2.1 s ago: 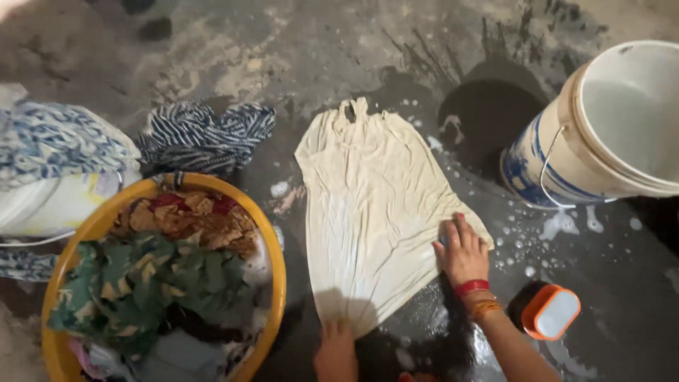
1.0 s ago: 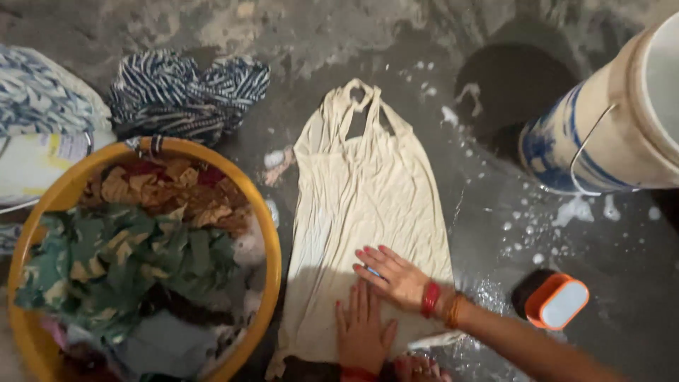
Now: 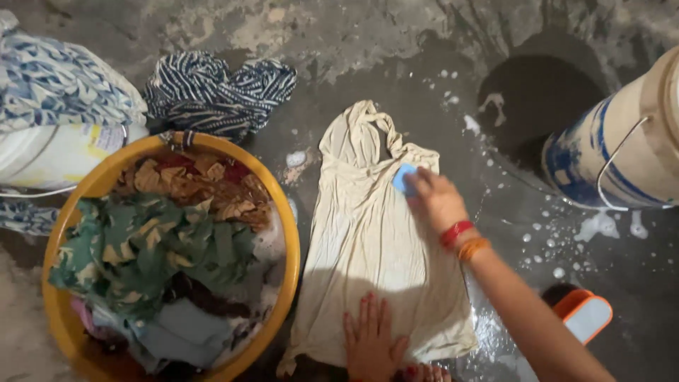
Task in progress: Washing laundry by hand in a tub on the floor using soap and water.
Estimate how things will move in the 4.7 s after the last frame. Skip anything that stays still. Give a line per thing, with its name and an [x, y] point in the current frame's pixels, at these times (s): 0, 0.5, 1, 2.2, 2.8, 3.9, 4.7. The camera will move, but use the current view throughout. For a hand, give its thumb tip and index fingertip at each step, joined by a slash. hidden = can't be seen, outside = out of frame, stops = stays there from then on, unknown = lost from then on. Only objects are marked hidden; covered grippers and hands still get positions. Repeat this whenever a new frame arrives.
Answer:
cream tank top: [380, 242] [376, 228] [380, 232] [370, 238] [372, 243] [393, 271] [399, 262]
blue soap bar: [405, 178] [379, 250] hidden hidden hidden [431, 201] hidden
left hand: [406, 337]/[382, 300] [406, 337]/[382, 299] [406, 339]/[383, 299] [351, 240]/[339, 211] [369, 294]/[348, 265] [346, 303]/[342, 311] [362, 302]/[348, 295]
right hand: [411, 202]/[403, 180] [372, 273]/[346, 264] [425, 307]/[406, 286] [380, 206]/[370, 183] [385, 203]/[378, 179] [432, 206]/[434, 186] [356, 272]/[330, 262]

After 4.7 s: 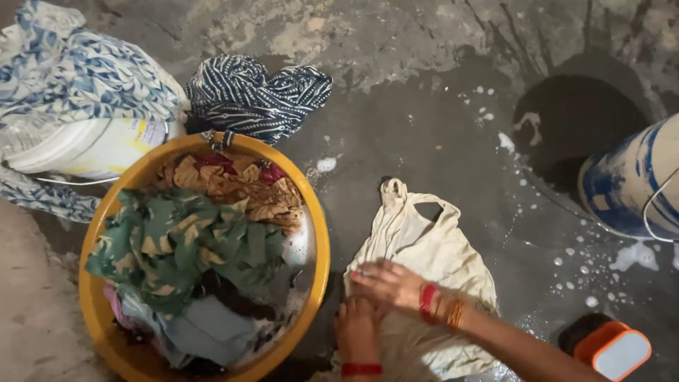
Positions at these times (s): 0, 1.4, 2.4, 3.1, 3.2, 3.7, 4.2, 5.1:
cream tank top: [424, 274] [427, 289] [426, 275] [420, 297] [419, 296] [419, 305] stops
blue soap bar: hidden hidden [378, 276] [415, 199] [429, 203] [436, 244] [390, 270] [397, 267]
left hand: [383, 311]/[369, 303] [369, 210]/[369, 210] [372, 308]/[356, 286] [375, 313]/[360, 287] [375, 323]/[355, 292] [406, 225]/[405, 211] [380, 303]/[372, 296] [380, 308]/[368, 301]
right hand: [380, 281]/[355, 268] [431, 215]/[426, 196] [389, 284]/[363, 274] [410, 222]/[392, 202] [427, 215]/[420, 195] [437, 270]/[418, 249] [404, 289]/[369, 277] [407, 280]/[383, 273]

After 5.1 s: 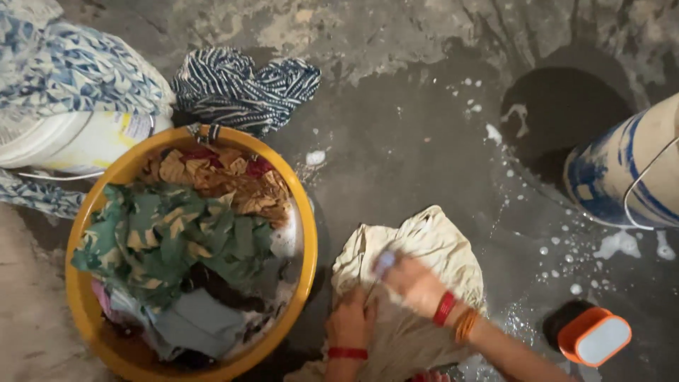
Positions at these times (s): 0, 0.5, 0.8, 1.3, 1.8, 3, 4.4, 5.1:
cream tank top: [408, 297] [408, 305] [409, 307] [406, 306] [413, 299] [414, 294] [413, 277] [407, 277]
blue soap bar: [386, 261] [392, 253] [380, 272] [432, 231] [495, 207] stops
left hand: [372, 303]/[360, 296] [376, 335]/[375, 328] [375, 334]/[374, 324] [379, 335]/[377, 324] [363, 292]/[360, 294] [386, 219]/[369, 193] [406, 318]/[383, 283] [407, 314]/[396, 281]
right hand: [397, 276]/[374, 268] [398, 272]/[379, 253] [400, 290]/[383, 289] [428, 257]/[408, 244] [444, 223]/[448, 205] [428, 194]/[413, 184] [389, 207]/[394, 207] [374, 208]/[381, 203]

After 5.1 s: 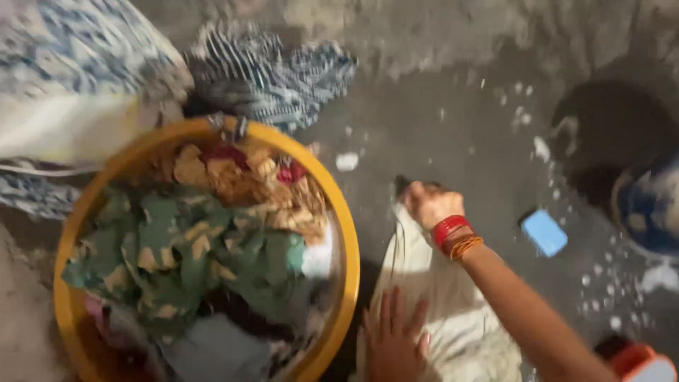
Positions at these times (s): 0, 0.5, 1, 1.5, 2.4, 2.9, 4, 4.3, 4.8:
cream tank top: [435, 297] [441, 298] [452, 301] [439, 302] [449, 314] [426, 303] [442, 312] [448, 315] [437, 321]
left hand: [430, 336]/[422, 299] [418, 333]/[405, 300] [423, 334]/[412, 299] [366, 295]/[374, 292] [452, 307]/[439, 280] [464, 321]/[467, 292] [421, 344]/[411, 300] [419, 343]/[413, 302] [416, 336]/[416, 303]
right hand: [403, 215]/[411, 210] [400, 223]/[404, 216] [399, 268]/[400, 263] [395, 240]/[406, 235] [422, 241]/[415, 223] [446, 248]/[460, 244] [424, 243]/[427, 244] [417, 246]/[417, 245] [404, 275]/[401, 269]

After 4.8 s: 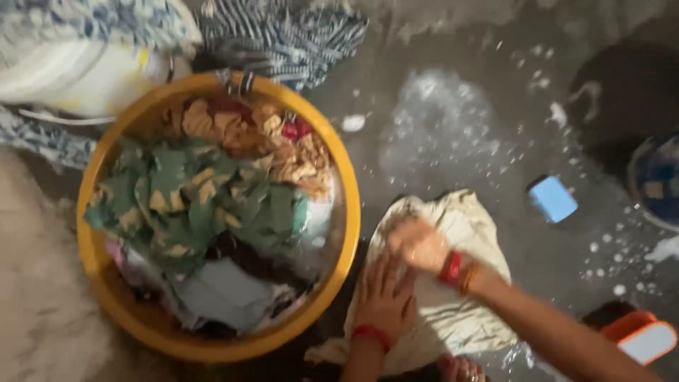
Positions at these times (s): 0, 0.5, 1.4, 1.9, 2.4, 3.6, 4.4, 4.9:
cream tank top: [433, 286] [435, 291] [437, 288] [430, 270] [423, 275] [435, 288] [440, 288] [422, 256]
left hand: [412, 301]/[412, 270] [411, 304]/[411, 278] [413, 305]/[412, 275] [405, 255]/[395, 243] [410, 242]/[425, 241] [399, 243]/[423, 232] [396, 240]/[420, 228] [378, 236]/[356, 227]
right hand: [401, 243]/[398, 237] [391, 232]/[392, 225] [403, 221]/[406, 216] [456, 258]/[462, 254] [417, 272]/[417, 275] [420, 233]/[430, 247] [421, 221]/[430, 237] [456, 225]/[478, 210]

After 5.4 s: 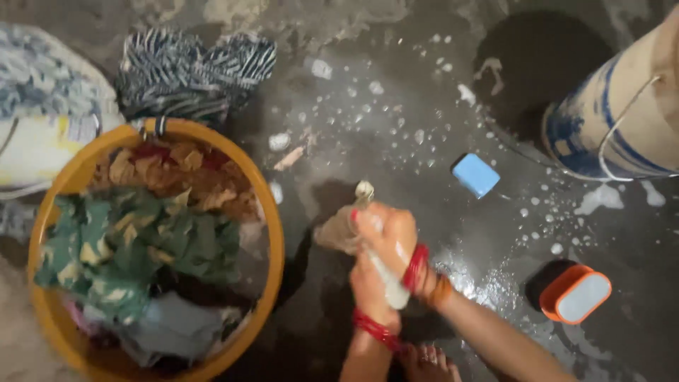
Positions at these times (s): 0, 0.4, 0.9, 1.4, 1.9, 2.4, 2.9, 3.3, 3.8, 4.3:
cream tank top: [371, 253] [363, 245] [364, 240] [371, 269] [353, 211] [352, 243] [370, 257] [369, 270] [367, 256] [357, 252]
left hand: [367, 244]/[371, 234] [358, 251]/[378, 244] [331, 255]/[353, 232] [350, 234]/[371, 227] [364, 253]/[339, 253] [342, 251]/[372, 238] [345, 249]/[355, 223] [351, 269]/[370, 259] [370, 275]/[375, 265] [327, 263]/[364, 255]
right hand: [340, 282]/[346, 279] [337, 289]/[340, 282] [335, 277]/[348, 284] [356, 213]/[364, 216] [382, 232]/[388, 214] [338, 274]/[353, 274] [344, 246]/[347, 246] [332, 258]/[347, 257] [358, 244]/[374, 257] [347, 292]/[349, 284]

